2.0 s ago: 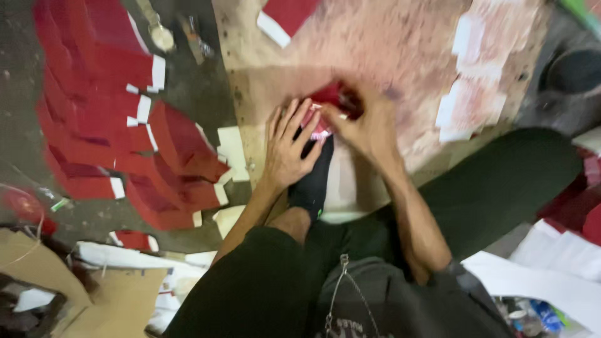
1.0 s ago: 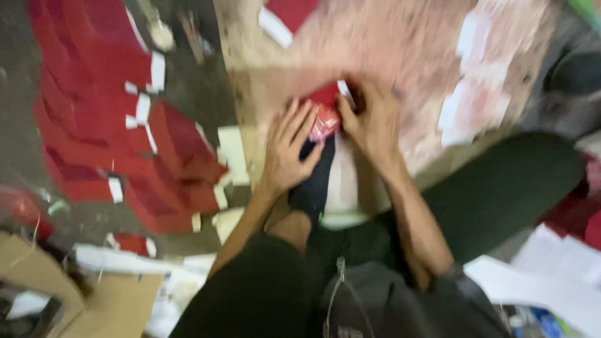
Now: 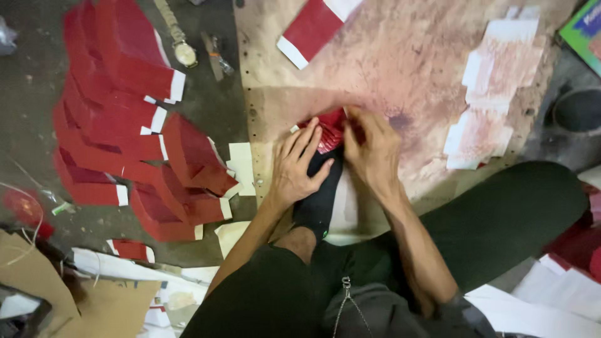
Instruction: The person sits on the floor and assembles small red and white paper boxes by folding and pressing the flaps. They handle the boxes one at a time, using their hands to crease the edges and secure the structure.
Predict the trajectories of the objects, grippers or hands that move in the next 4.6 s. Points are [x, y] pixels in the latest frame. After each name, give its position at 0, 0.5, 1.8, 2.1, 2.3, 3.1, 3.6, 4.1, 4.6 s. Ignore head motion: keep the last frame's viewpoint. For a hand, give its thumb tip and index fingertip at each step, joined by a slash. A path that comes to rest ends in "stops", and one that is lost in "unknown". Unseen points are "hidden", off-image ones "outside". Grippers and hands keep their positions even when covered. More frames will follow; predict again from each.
stack of red paper box blanks: [329, 130] [338, 129] [321, 121] [336, 130] [321, 117] [320, 119] [315, 126] [343, 123] [350, 103]
left hand: [328, 152]/[319, 118] [326, 156]/[315, 124] [320, 165]/[305, 136] [322, 164]/[305, 134] [316, 160]/[303, 132] [309, 154]/[291, 126] [301, 148]/[296, 126] [326, 140]/[325, 109] [347, 165]/[359, 109]
right hand: [340, 112]/[351, 94] [334, 114]/[342, 95] [328, 124]/[340, 108] [337, 117]/[347, 101] [328, 118]/[337, 100] [323, 111]/[332, 94] [322, 118]/[330, 104] [333, 137]/[330, 118] [363, 121]/[374, 103]

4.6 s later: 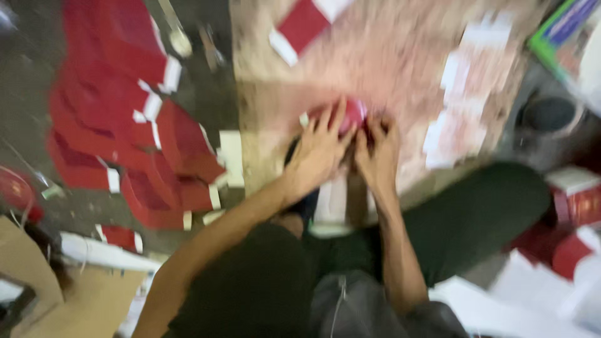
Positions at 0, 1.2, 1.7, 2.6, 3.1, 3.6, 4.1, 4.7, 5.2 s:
stack of red paper box blanks: [347, 116] [361, 133] [361, 133] [338, 147] [337, 141] [336, 151] [337, 150] [335, 135] [333, 136]
single red and white box blank: [308, 23] [332, 154] [329, 153] hidden hidden hidden hidden hidden hidden
left hand: [344, 172]/[356, 122] [330, 155]/[327, 132] [318, 162]/[320, 146] [313, 161]/[332, 140] [320, 174]/[327, 148] [321, 175]/[325, 146] stops
right hand: [360, 133]/[370, 117] [346, 149]/[350, 140] [335, 161]/[346, 165] [361, 135]/[363, 126] [351, 148]/[364, 134] [349, 141]/[361, 131] [351, 142]/[362, 132] [342, 146]/[353, 129] [344, 139]/[357, 128]

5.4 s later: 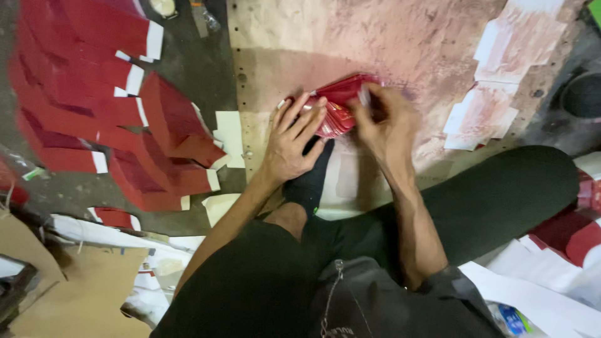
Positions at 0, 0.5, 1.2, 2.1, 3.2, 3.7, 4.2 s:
stack of red paper box blanks: [338, 105] [336, 119] [341, 121] [335, 122] [336, 117] [330, 119] [332, 103]
left hand: [324, 146]/[325, 114] [324, 147]/[325, 117] [322, 148]/[322, 118] [325, 145]/[321, 114] [319, 144]/[312, 111] [323, 148]/[318, 115] [319, 143]/[313, 109]
right hand: [353, 107]/[366, 92] [354, 111]/[364, 102] [361, 110]/[365, 99] [354, 109]/[354, 97] [348, 110]/[363, 98] [332, 118]/[347, 101] [327, 117]/[343, 96]

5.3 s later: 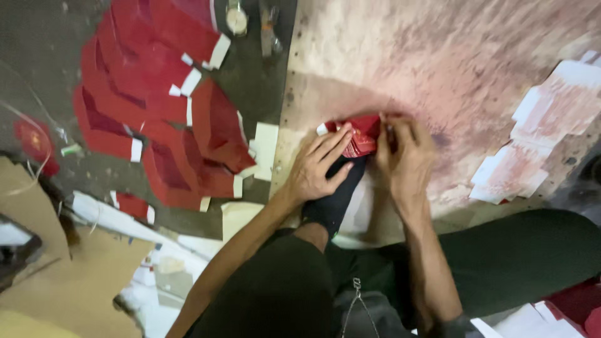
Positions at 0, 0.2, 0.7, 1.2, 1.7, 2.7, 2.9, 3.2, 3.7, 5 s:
stack of red paper box blanks: [359, 134] [354, 129] [354, 125] [355, 126] [355, 128] [356, 119] [362, 114] [369, 118] [365, 115] [394, 128]
left hand: [347, 158]/[347, 126] [348, 160]/[346, 129] [349, 155]/[345, 124] [346, 153]/[344, 122] [344, 150]/[341, 120] [346, 150]/[340, 121] [343, 150]/[341, 121] [344, 147]/[340, 119] [336, 143]/[332, 119] [380, 120]/[377, 99]
right hand: [381, 120]/[385, 110] [371, 127]/[381, 118] [373, 119]/[378, 107] [374, 116]/[381, 105] [361, 118]/[372, 104] [363, 115]/[370, 103] [349, 128]/[367, 103] [347, 128]/[359, 116] [362, 115]/[368, 100] [412, 134]/[478, 100]

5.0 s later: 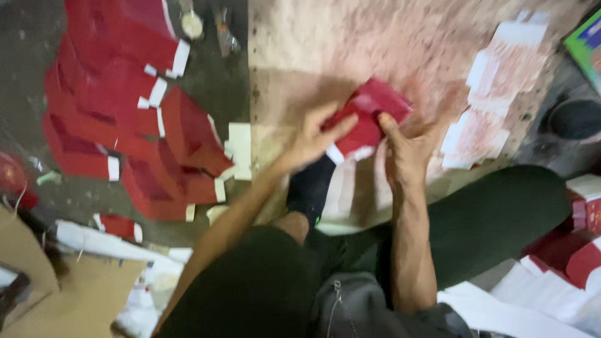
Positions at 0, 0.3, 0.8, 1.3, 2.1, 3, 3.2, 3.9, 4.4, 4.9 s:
stack of red paper box blanks: [366, 119] [361, 132] [357, 151] [347, 126] [358, 116] [368, 135] [367, 107] [347, 109] [300, 138] [289, 119]
left hand: [354, 114]/[350, 95] [350, 124]/[354, 115] [344, 150]/[352, 128] [352, 141]/[360, 90] [341, 115]/[341, 98] [365, 141]/[363, 121] [364, 116]/[353, 93] [335, 121]/[335, 103] [297, 147]/[301, 134] [269, 145]/[275, 132]
right hand: [381, 121]/[435, 83] [375, 110]/[388, 87] [408, 128]/[425, 102] [341, 139]/[373, 95] [358, 120]/[403, 80] [448, 96]/[403, 115] [441, 75]/[397, 72] [368, 109]/[377, 87] [303, 121]/[307, 93] [315, 90]/[345, 38]

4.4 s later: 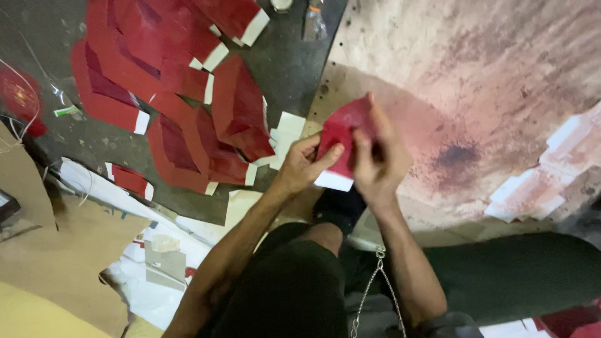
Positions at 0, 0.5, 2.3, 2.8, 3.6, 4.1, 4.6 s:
stack of red paper box blanks: [347, 141] [341, 118] outside outside [443, 195] [417, 192] [414, 193]
left hand: [338, 148]/[343, 135] [311, 140]/[319, 128] outside outside [416, 207]/[428, 177] [396, 198]/[406, 177] [394, 197]/[403, 182]
right hand: [359, 126]/[377, 99] [384, 97]/[431, 51] outside outside [449, 192]/[470, 180] [439, 206]/[449, 185] [445, 200]/[453, 196]

